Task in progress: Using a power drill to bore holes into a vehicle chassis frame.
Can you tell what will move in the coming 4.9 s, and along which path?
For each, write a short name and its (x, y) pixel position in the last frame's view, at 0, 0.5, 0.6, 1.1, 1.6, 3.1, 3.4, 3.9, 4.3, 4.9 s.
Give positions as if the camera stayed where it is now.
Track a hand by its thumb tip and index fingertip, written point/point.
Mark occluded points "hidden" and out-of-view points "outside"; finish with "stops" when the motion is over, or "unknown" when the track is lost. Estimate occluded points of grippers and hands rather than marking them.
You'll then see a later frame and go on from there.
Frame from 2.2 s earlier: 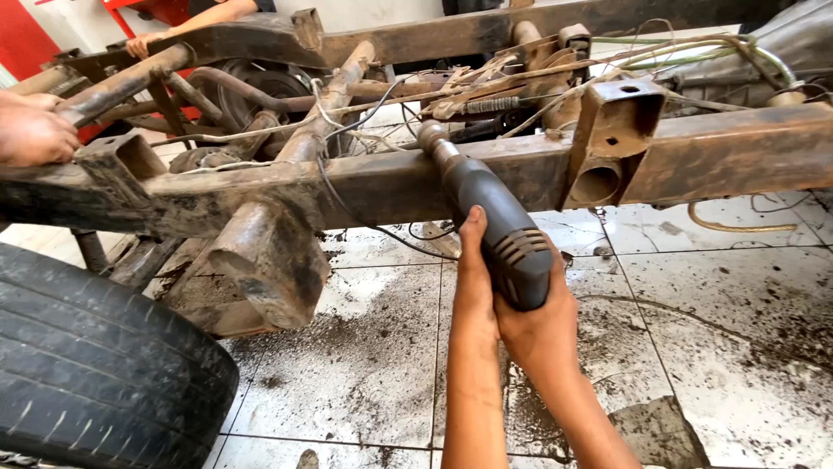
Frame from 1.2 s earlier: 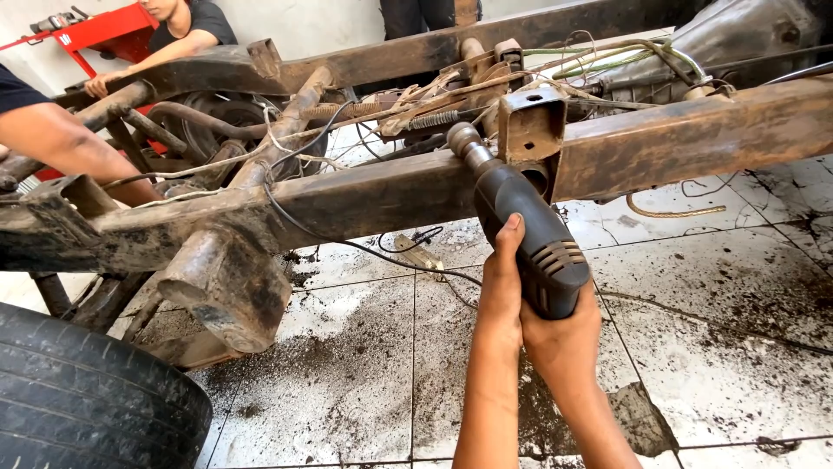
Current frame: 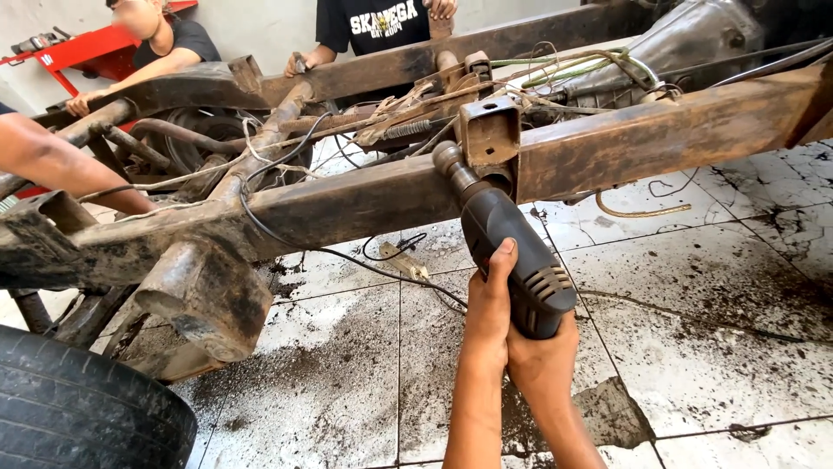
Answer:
dark gray Bosch power drill: (508, 245) (507, 251) (507, 251) (506, 261) (510, 266) (511, 285) (520, 290) (623, 306) (665, 309) outside
left hand: (509, 245)/(523, 249) (509, 255)/(522, 256) (510, 255)/(523, 258) (523, 275)/(519, 274) (536, 286)/(528, 283) (531, 308)/(528, 306) (531, 315)/(527, 315) (641, 337)/(617, 329) (683, 338)/(678, 327) unknown
right hand: (501, 313)/(531, 292) (497, 317)/(529, 296) (496, 318)/(531, 297) (481, 329)/(498, 320) (487, 337)/(495, 328) (490, 356)/(503, 350) (497, 365)/(513, 357) (569, 367)/(596, 351) (631, 388)/(662, 360) outside

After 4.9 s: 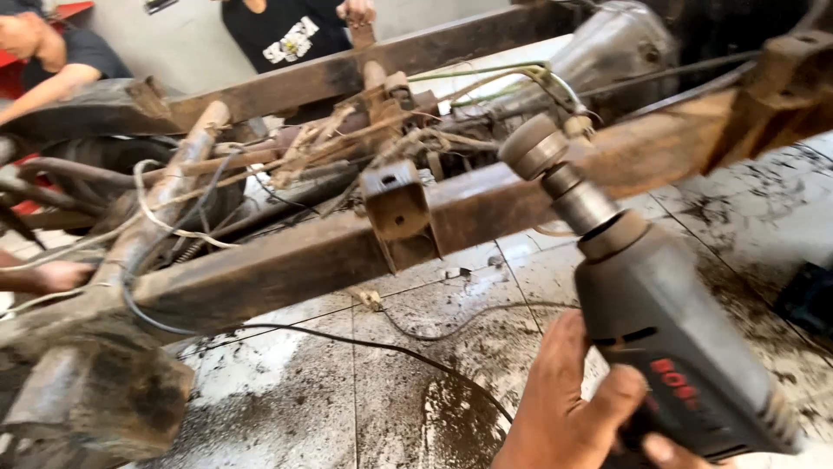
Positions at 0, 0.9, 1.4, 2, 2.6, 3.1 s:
dark gray Bosch power drill: (657, 313) (657, 87) outside outside outside outside
black chassis cable: (189, 331) (256, 351) (173, 33) (224, 50) (294, 155) (361, 112)
left hand: (625, 374)/(632, 305) (450, 393)/(440, 381) (238, 12)/(273, 35) (276, 117)/(280, 131) (305, 215)/(322, 276) (342, 223)/(323, 274)
right hand: (673, 446)/(651, 399) (700, 141)/(648, 127) outside/(516, 15) outside outside outside

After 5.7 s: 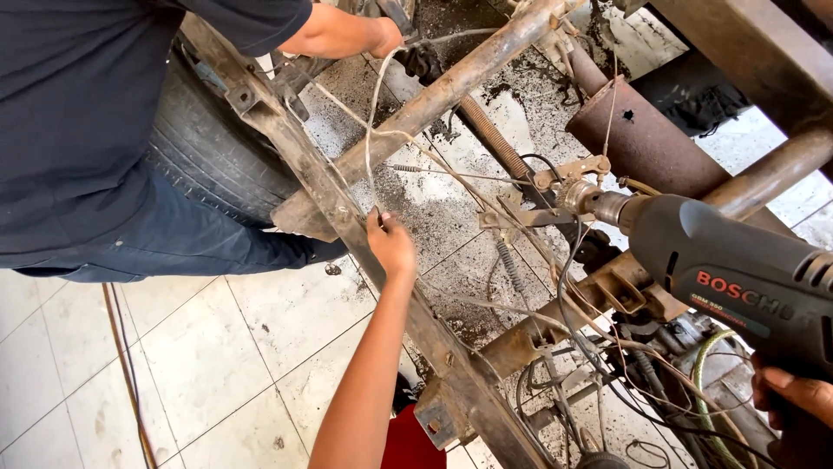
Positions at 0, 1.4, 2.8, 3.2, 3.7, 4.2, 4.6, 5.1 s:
dark gray Bosch power drill: (722, 267) (615, 375) (556, 372) (554, 372) (554, 377) (543, 374) (552, 372) (588, 374)
dirty white chassis wire: (371, 182) (389, 235) (398, 287) stops
left hand: (384, 216)/(385, 209) (439, 257)/(426, 277) (537, 407)/(598, 385) (538, 395)/(595, 380) (523, 395)/(588, 381) (514, 389)/(578, 381) (518, 386)/(583, 381) (561, 391)/(613, 396)
right hand: (768, 373)/(756, 369) (682, 467)/(694, 382) (595, 446)/(606, 360) (591, 439)/(609, 362) (590, 448)/(609, 374) (584, 447)/(603, 375) (598, 442)/(620, 367) (648, 452)/(669, 389)

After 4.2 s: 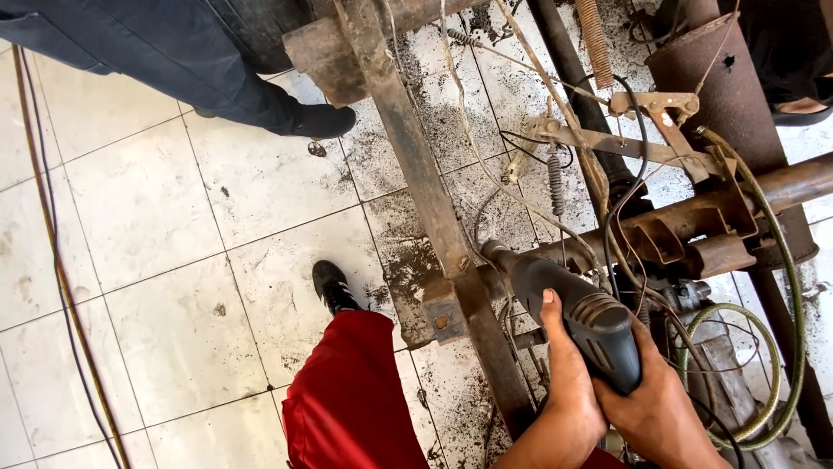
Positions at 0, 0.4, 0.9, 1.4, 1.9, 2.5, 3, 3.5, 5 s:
dark gray Bosch power drill: (566, 300) (576, 299) (601, 315) (620, 336) (613, 348) (609, 342) (592, 334) (609, 350) (611, 336)
left hand: (542, 301)/(601, 313) (549, 298)/(611, 312) (589, 314)/(633, 334) (615, 339)/(636, 352) (605, 345)/(624, 359) (600, 336)/(624, 348) (587, 330)/(606, 345) (600, 345)/(622, 357) (600, 331)/(629, 346)
right hand: (587, 376)/(623, 316) (599, 377)/(641, 313) (630, 401)/(666, 351) (638, 423)/(672, 381) (635, 434)/(678, 391) (627, 428)/(669, 381) (615, 417)/(649, 369) (635, 438)/(671, 388) (630, 425)/(672, 378)

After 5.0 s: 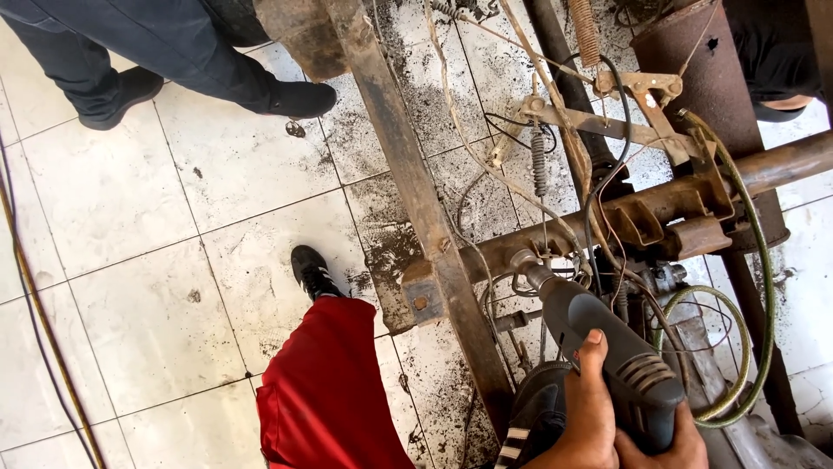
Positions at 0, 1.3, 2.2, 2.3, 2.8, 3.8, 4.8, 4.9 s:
dark gray Bosch power drill: (601, 339) (584, 331) (601, 350) (601, 352) (597, 359) (584, 352) (603, 349) (604, 350)
left hand: (592, 334)/(619, 350) (577, 326)/(606, 342) (592, 347)/(611, 364) (591, 349)/(610, 367) (589, 355)/(616, 368) (568, 341)/(610, 364) (591, 340)/(629, 360) (592, 342)/(630, 361)
right hand: (614, 428)/(658, 383) (601, 415)/(635, 368) (622, 439)/(664, 394) (622, 440)/(662, 397) (623, 452)/(664, 405) (617, 438)/(648, 383) (642, 447)/(679, 389) (643, 447)/(680, 389)

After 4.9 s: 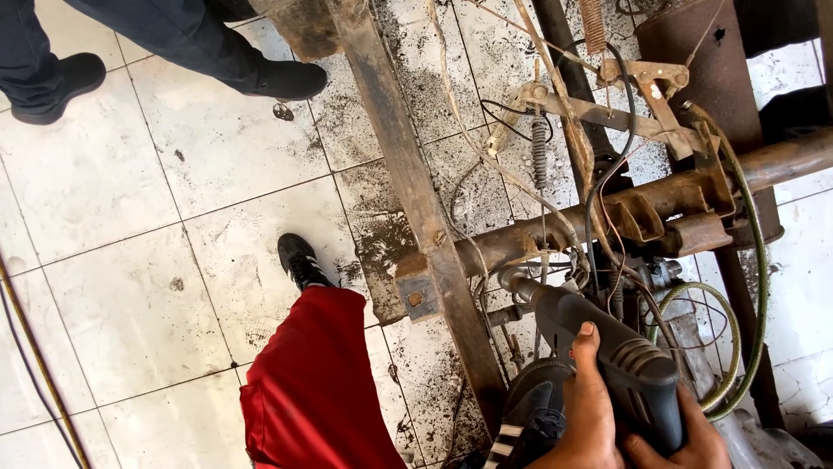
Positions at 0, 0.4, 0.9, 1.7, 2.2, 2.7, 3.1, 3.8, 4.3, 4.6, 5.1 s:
dark gray Bosch power drill: (595, 336) (598, 335) (598, 331) (588, 333) (588, 333) (574, 337) (568, 336) (569, 339) (561, 339) (571, 339) (573, 347)
left hand: (585, 327)/(621, 346) (582, 321)/(625, 338) (580, 323)/(624, 349) (576, 326)/(621, 349) (570, 322)/(618, 351) (542, 322)/(604, 352) (531, 328)/(603, 354) (531, 329)/(602, 359) (530, 330)/(596, 353) (553, 333)/(596, 350) (564, 342)/(589, 368)
right hand: (629, 431)/(666, 374) (632, 424)/(663, 368) (629, 427)/(663, 370) (625, 430)/(657, 371) (612, 431)/(648, 370) (583, 428)/(621, 336) (585, 436)/(618, 343) (595, 443)/(625, 352) (590, 440)/(619, 347) (607, 437)/(630, 364) (600, 437)/(624, 388)

